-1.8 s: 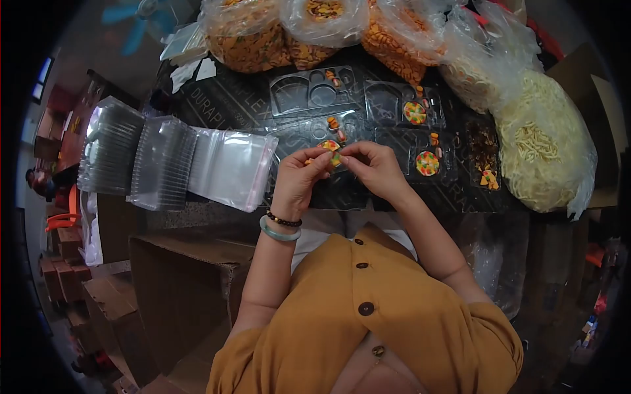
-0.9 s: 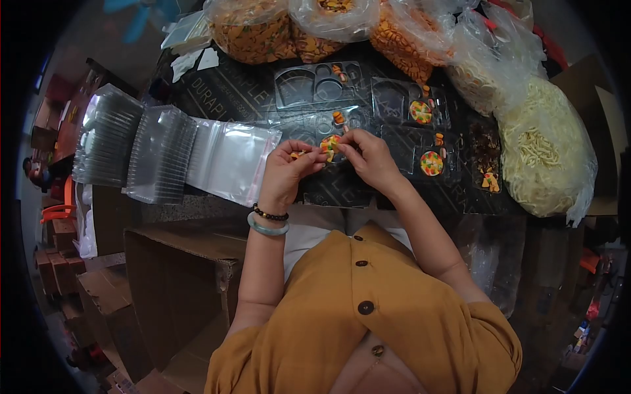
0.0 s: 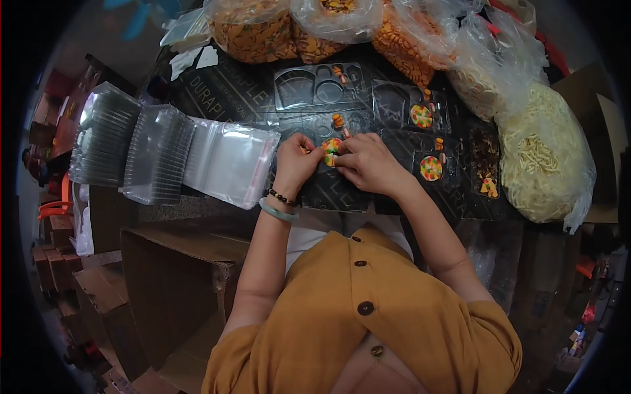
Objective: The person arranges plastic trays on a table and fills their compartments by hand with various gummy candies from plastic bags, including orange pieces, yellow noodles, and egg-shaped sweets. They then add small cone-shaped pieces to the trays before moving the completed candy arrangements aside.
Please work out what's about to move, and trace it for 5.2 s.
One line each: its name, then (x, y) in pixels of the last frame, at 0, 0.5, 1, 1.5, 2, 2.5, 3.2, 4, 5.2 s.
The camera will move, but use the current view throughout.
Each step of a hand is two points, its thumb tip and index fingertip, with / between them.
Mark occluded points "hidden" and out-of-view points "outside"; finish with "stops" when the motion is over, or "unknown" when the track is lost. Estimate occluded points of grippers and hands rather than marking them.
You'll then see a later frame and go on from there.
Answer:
handful of pizza-slice gummies: (306, 151) (307, 149) (346, 167) (395, 191) (437, 194) (371, 164) hidden hidden (314, 102)
left hand: (319, 151)/(310, 151) (322, 150)/(316, 142) (340, 159)/(354, 146) (400, 178)/(422, 174) (442, 197)/(451, 183) (368, 163)/(374, 155) (321, 145)/(322, 140) (328, 149)/(323, 142) (313, 104)/(304, 85)
right hand: (345, 170)/(340, 164) (338, 160)/(335, 148) (358, 147)/(361, 139) (420, 172)/(426, 170) (521, 258)/(528, 255) (380, 162)/(377, 157) (351, 153)/(350, 148) (344, 157)/(344, 143) (328, 88)/(332, 86)

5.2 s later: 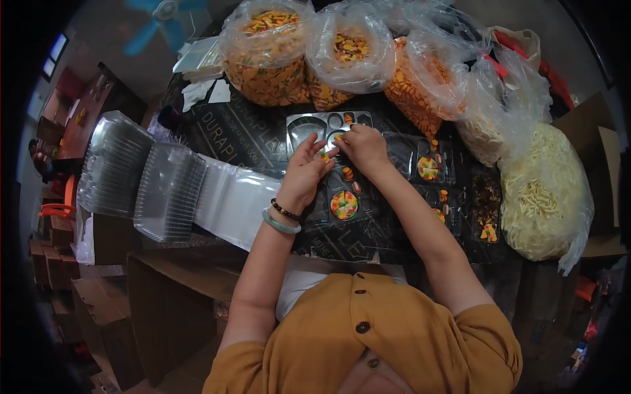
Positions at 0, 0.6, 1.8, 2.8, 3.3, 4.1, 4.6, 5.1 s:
handful of pizza-slice gummies: (326, 156) hidden (335, 137) hidden hidden hidden hidden hidden
handful of pizza-slice gummies: hidden hidden hidden hidden hidden hidden outside (345, 160)
left hand: (326, 160)/(317, 137) (335, 150)/(330, 129) (332, 139)/(328, 135) (373, 124)/(368, 98) (291, 54)/(290, 54) (277, 24)/(277, 18) outside (339, 144)/(351, 142)
right hand: (340, 140)/(343, 138) (341, 146)/(338, 140) (344, 142)/(342, 136) (521, 264)/(520, 261) (522, 279)/(525, 275) (507, 246)/(510, 239) (505, 243)/(508, 235) (370, 160)/(374, 136)

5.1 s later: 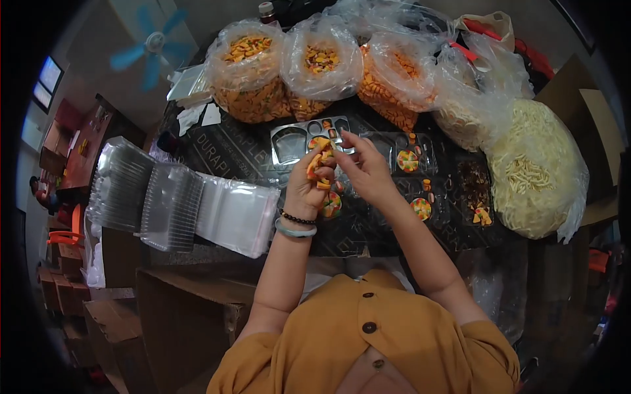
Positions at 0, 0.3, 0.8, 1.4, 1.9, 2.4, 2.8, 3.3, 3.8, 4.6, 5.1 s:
handful of pizza-slice gummies: (320, 161) (311, 179) (312, 185) (298, 153) (297, 156) (300, 155) (300, 156) (308, 171) (314, 175) (305, 143) (305, 143)
left hand: (313, 146)/(324, 144) (305, 164)/(316, 159) (304, 170)/(308, 171) (296, 138)/(298, 142) (305, 142)/(306, 144) (296, 133)/(304, 135) (299, 137)/(305, 138) (308, 148)/(312, 146) (313, 159)/(321, 155) (313, 148)/(304, 145) (311, 148)/(303, 145)
right hand: (338, 155)/(341, 134) (317, 170)/(317, 153) (319, 175)/(322, 173) (328, 139)/(328, 138) (311, 141)/(310, 140) (307, 148)/(306, 141) (330, 136)/(330, 136) (498, 290)/(500, 288) (331, 164)/(330, 159) (330, 147)/(329, 142) (328, 144)/(331, 143)

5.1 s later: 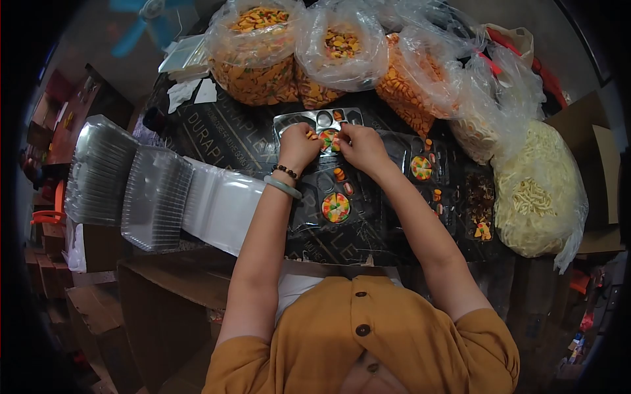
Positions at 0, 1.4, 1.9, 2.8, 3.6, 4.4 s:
handful of pizza-slice gummies: (313, 135) (314, 141) (307, 134) (313, 136) (316, 166) hidden
left hand: (320, 141)/(310, 137) (305, 125)/(311, 126) (322, 137)/(311, 133) (323, 140)/(318, 134) (328, 161)/(326, 155) (337, 131)/(334, 130)
right hand: (341, 141)/(343, 139) (323, 145)/(325, 141) (336, 149)/(340, 142) (338, 148)/(345, 139) (385, 199)/(392, 183) (381, 186)/(389, 173)

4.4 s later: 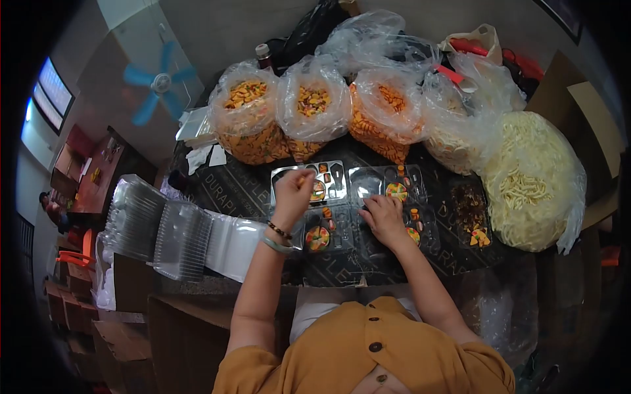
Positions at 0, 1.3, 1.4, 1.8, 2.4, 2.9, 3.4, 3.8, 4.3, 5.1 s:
handful of fried-egg gummies: hidden hidden hidden hidden (458, 102) (344, 208) (283, 203) (288, 206) (284, 203) (296, 235)
fried-egg gummy: hidden hidden hidden hidden hidden hidden (296, 183) (300, 178) (305, 172) (307, 174)
left hand: (312, 176)/(311, 175) (333, 203)/(322, 177) (334, 208)/(324, 184) (328, 238)/(324, 223) (353, 224)/(353, 210) (338, 198)/(348, 195) (278, 194)/(286, 192) (286, 197)/(291, 194) (284, 196)/(288, 197) (287, 227)/(290, 226)
right hand: (361, 214)/(366, 203) (412, 155)/(414, 141) (450, 113)/(452, 103) (438, 124)/(436, 123) (471, 87)/(468, 88) (355, 202)/(352, 191) (294, 178)/(294, 178) (292, 192)/(293, 187) (300, 166)/(298, 159) (298, 222)/(296, 218)

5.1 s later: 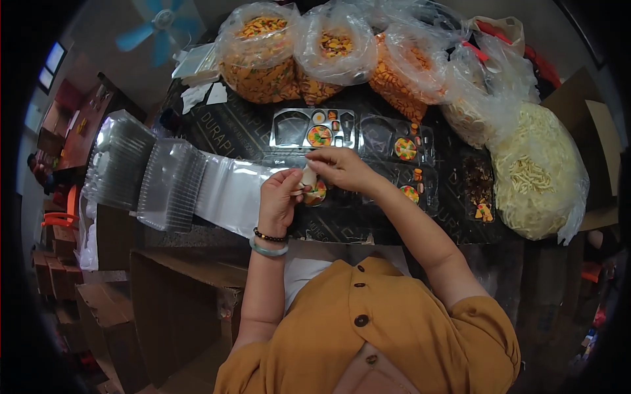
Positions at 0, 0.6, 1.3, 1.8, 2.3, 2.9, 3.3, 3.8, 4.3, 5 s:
handful of fried-egg gummies: (306, 180) (330, 178) (381, 199) (392, 214) (384, 202) (386, 198) (387, 204) (390, 196) (382, 193) (377, 194)
fried-egg gummy: hidden (405, 144) (409, 131) stops
left hand: (297, 171)/(299, 171) (335, 171)/(336, 157) (377, 193)/(387, 191) (400, 216)/(404, 197) (386, 206)/(386, 185) (382, 192)/(386, 187) (387, 190)/(398, 196) (382, 192)/(386, 185) (384, 194)/(384, 180) (372, 182)/(375, 176)
right hand: (311, 166)/(308, 162) (393, 140)/(394, 137) (399, 205)/(397, 197) (399, 205)/(399, 199) (415, 181)/(411, 176) (417, 179)/(414, 171) (397, 189)/(394, 191) (403, 198)/(403, 194) (398, 194)/(399, 183) (384, 203)/(388, 195)

